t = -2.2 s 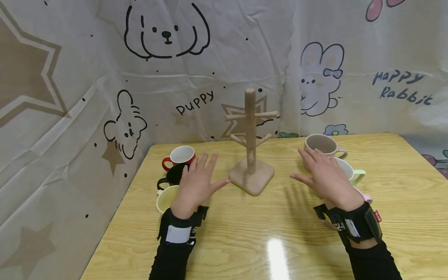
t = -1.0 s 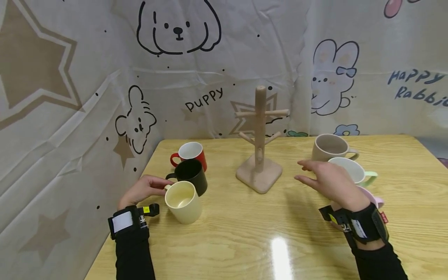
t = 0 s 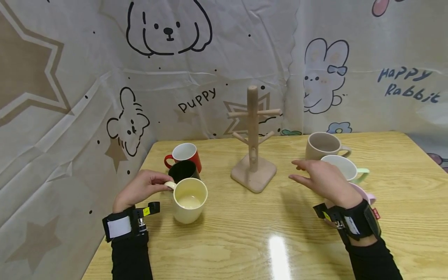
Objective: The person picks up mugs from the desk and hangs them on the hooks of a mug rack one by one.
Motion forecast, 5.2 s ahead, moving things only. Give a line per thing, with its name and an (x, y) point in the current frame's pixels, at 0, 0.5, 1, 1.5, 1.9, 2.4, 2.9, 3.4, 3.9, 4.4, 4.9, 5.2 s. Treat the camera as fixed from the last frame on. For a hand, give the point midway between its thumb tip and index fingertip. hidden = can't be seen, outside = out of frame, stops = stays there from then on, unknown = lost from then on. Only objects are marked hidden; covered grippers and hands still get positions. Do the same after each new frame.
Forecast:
pale yellow mug: (190, 200) (202, 192) (222, 187) (239, 185) (250, 184) (255, 185) (255, 190) (259, 194) (266, 194) (266, 191) (265, 188) (265, 187)
left hand: (171, 185) (182, 174) (202, 169) (217, 166) (227, 166) (232, 168) (234, 169) (237, 173) (240, 174) (240, 172) stops
right hand: (285, 169) (284, 169) (283, 170) (284, 169) (283, 170) (283, 170) (282, 171) (276, 192) (275, 206) (275, 165) (265, 171) (257, 174)

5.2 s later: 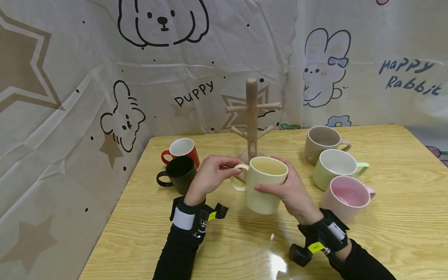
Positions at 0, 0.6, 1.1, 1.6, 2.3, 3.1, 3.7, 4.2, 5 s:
pale yellow mug: (265, 185) (262, 186) (261, 179) (263, 175) (260, 172) (258, 168) (257, 167) stops
left hand: (237, 166) (236, 167) (227, 158) (223, 154) (218, 160) stops
right hand: (257, 170) (255, 171) (260, 168) (263, 165) (259, 161) (260, 159) (259, 161) (261, 161) (282, 152)

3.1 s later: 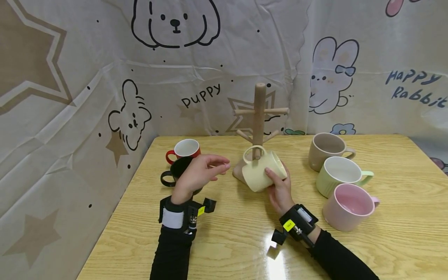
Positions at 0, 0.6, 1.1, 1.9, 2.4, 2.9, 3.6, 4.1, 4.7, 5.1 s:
left hand: (225, 163) (226, 164) (226, 164) (224, 163) (224, 163) (220, 163) (217, 170) (219, 172) stops
right hand: (264, 163) (264, 165) (266, 164) (287, 157) (317, 140) (311, 135) (291, 144) (260, 90) (249, 101) (252, 100)

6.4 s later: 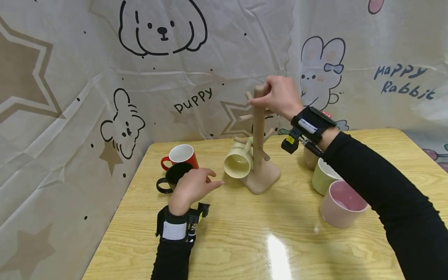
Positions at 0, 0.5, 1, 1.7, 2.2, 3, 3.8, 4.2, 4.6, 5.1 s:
black mug: (175, 173) (175, 173) (175, 173) (175, 173) (175, 173) (175, 173) (175, 173) (175, 173) (183, 182) (184, 183)
left hand: (216, 178) (216, 179) (216, 179) (216, 178) (213, 177) (180, 166) (158, 178) (165, 179) (163, 180) (163, 184)
right hand: (253, 101) (251, 100) (250, 101) (288, 77) (346, 129) (324, 144) (320, 147) (319, 148) (316, 150) (314, 152)

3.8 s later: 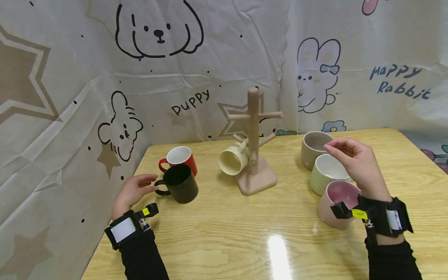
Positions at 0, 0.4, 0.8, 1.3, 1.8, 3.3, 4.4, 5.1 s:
black mug: (181, 184) (181, 184) (180, 184) (181, 184) (188, 183) (206, 185) (238, 199) (249, 208)
left hand: (156, 180) (162, 180) (161, 182) (160, 185) (169, 182) (183, 178) (216, 187) (228, 190)
right hand: (317, 148) (315, 149) (313, 151) (310, 153) (309, 153) (306, 154) (304, 155) (302, 156)

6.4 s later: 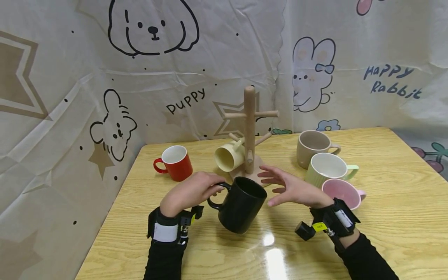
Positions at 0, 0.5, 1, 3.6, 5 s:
black mug: (242, 205) (241, 201) (241, 195) (266, 179) (263, 174)
left hand: (221, 186) (219, 183) (218, 179) (208, 169) (211, 171)
right hand: (257, 181) (246, 194) (236, 195) (260, 176) (257, 171)

